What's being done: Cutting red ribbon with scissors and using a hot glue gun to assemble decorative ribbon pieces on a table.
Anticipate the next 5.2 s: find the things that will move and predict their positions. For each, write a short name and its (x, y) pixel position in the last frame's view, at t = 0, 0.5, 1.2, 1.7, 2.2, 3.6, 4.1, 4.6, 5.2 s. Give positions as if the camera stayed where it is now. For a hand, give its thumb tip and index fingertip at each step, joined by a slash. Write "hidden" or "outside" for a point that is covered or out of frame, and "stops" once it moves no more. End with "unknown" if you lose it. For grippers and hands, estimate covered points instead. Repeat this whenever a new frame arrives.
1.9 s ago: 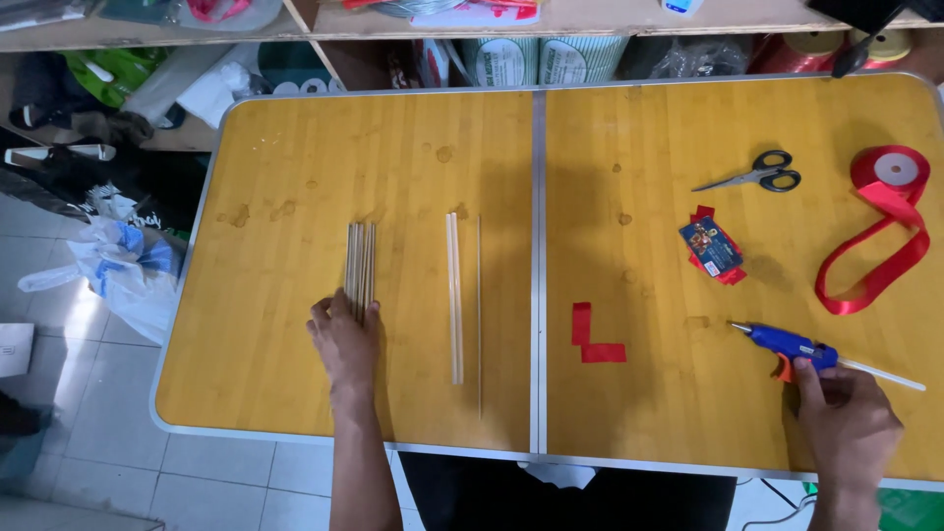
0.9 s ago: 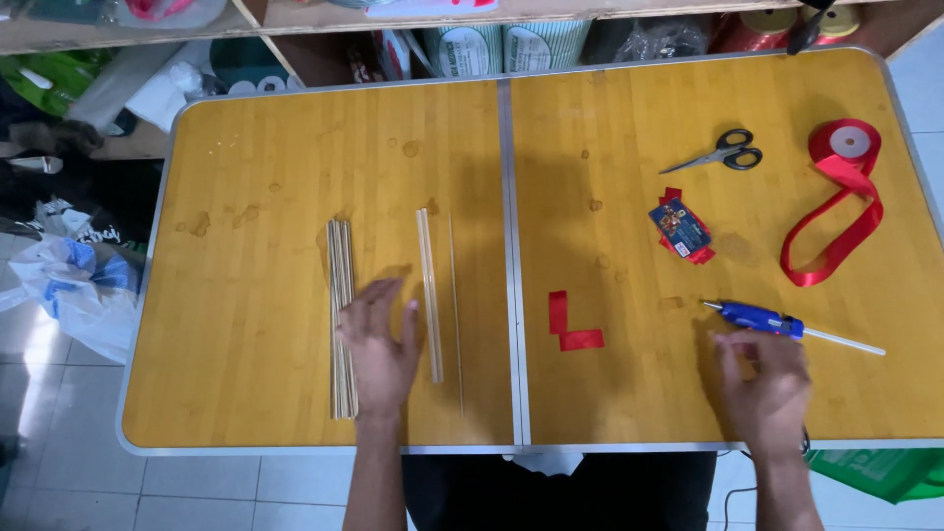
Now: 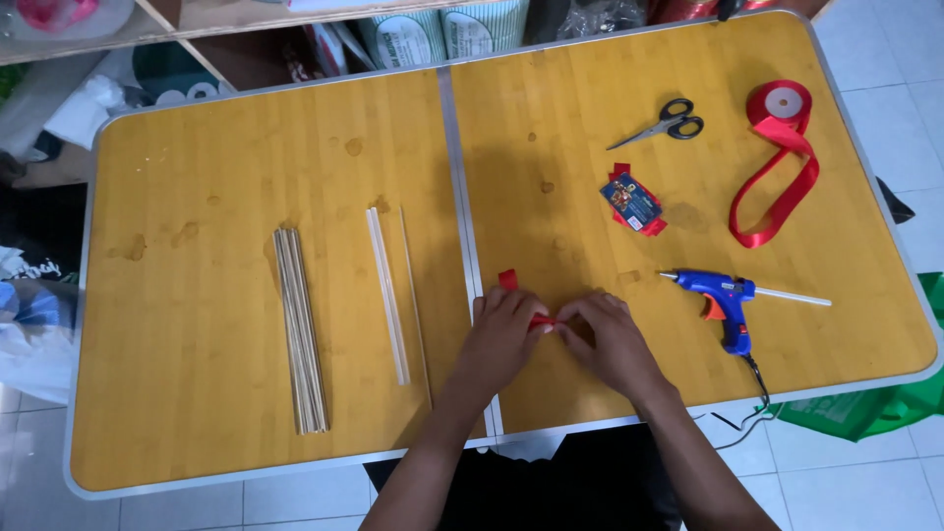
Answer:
short red ribbon piece: (541, 322) (549, 301) (554, 293) (551, 279) (554, 284) (538, 295) stops
left hand: (542, 331)/(544, 318) (552, 305)/(542, 293) (539, 297)/(551, 298) (543, 301)/(539, 293) (545, 304)/(539, 294) (544, 297)/(547, 286) (547, 303)/(548, 288) stops
right hand: (562, 333)/(559, 322) (568, 316)/(574, 288) (550, 293)/(550, 289) (556, 286)/(561, 283) (562, 292)/(569, 283) (559, 305)/(549, 294) (566, 311)/(566, 286) (576, 300)/(572, 287) (563, 305)/(568, 289)

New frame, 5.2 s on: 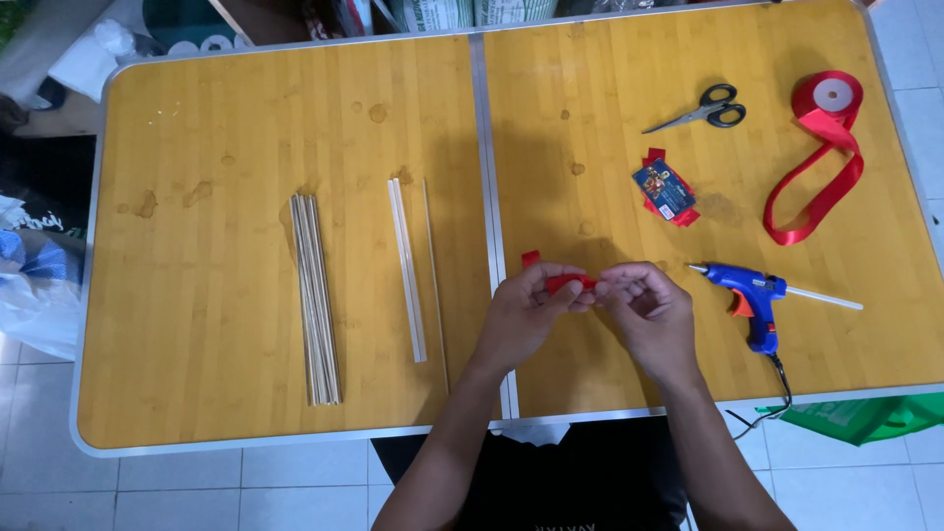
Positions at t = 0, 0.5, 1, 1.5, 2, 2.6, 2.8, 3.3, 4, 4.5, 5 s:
short red ribbon piece: (569, 282) (572, 287) (576, 295) (573, 291) (575, 290) (572, 294) (571, 296) (563, 296) (558, 299) (554, 298) (562, 303)
blue hot glue gun: (752, 288) (752, 288) (752, 288) (752, 288) (752, 288) (752, 288) (752, 288) (754, 290) (797, 300) (779, 304) (738, 296)
left hand: (582, 289)/(585, 273) (590, 294)/(583, 275) (589, 295)/(587, 285) (582, 292)/(582, 281) (581, 292)/(581, 280) (583, 294)/(581, 282) (582, 295)/(580, 285) (573, 295)/(569, 290) (565, 299)/(563, 294) (561, 299)/(560, 295) (570, 305)/(568, 292)
right hand: (596, 290)/(602, 274) (593, 291)/(603, 279) (600, 302)/(606, 289) (598, 296)/(604, 281) (603, 299)/(608, 283) (597, 306)/(601, 292) (619, 304)/(622, 293) (724, 309)/(784, 316) (769, 308)/(766, 323) (732, 305)/(740, 303) (684, 299)/(702, 314)

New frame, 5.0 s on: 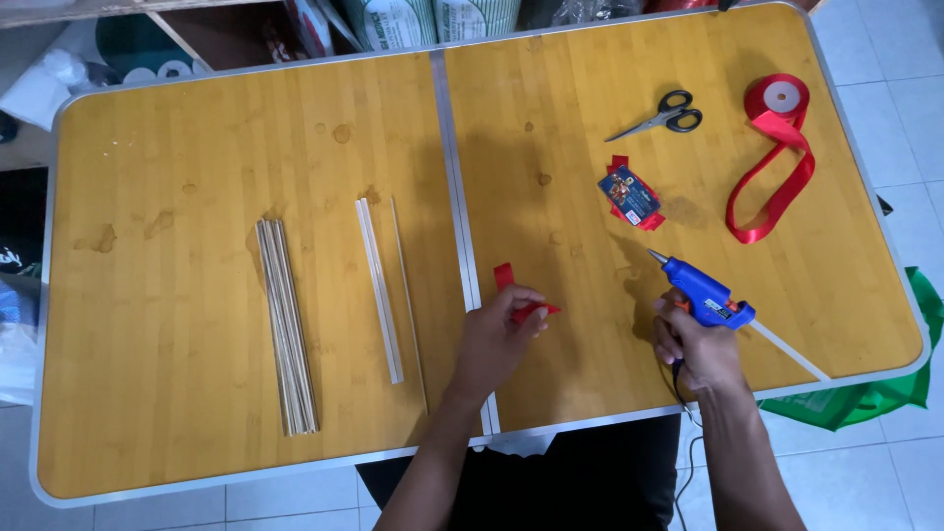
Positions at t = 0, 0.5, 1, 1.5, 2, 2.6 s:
short red ribbon piece: (534, 311) (549, 309) (548, 307) (554, 312) (541, 314) hidden
blue hot glue gun: (704, 294) (684, 292) (677, 294) (674, 290) (609, 292) (581, 267)
left hand: (543, 312)/(540, 300) (554, 312)/(554, 303) (550, 309)/(552, 302) (572, 319)/(562, 303) (606, 296)/(610, 290) (584, 265)/(587, 282)
right hand: (653, 299)/(670, 313) (652, 294)/(650, 315) (636, 301)/(648, 312) (629, 301)/(645, 313) (638, 288)/(610, 304) (663, 306)/(665, 291)

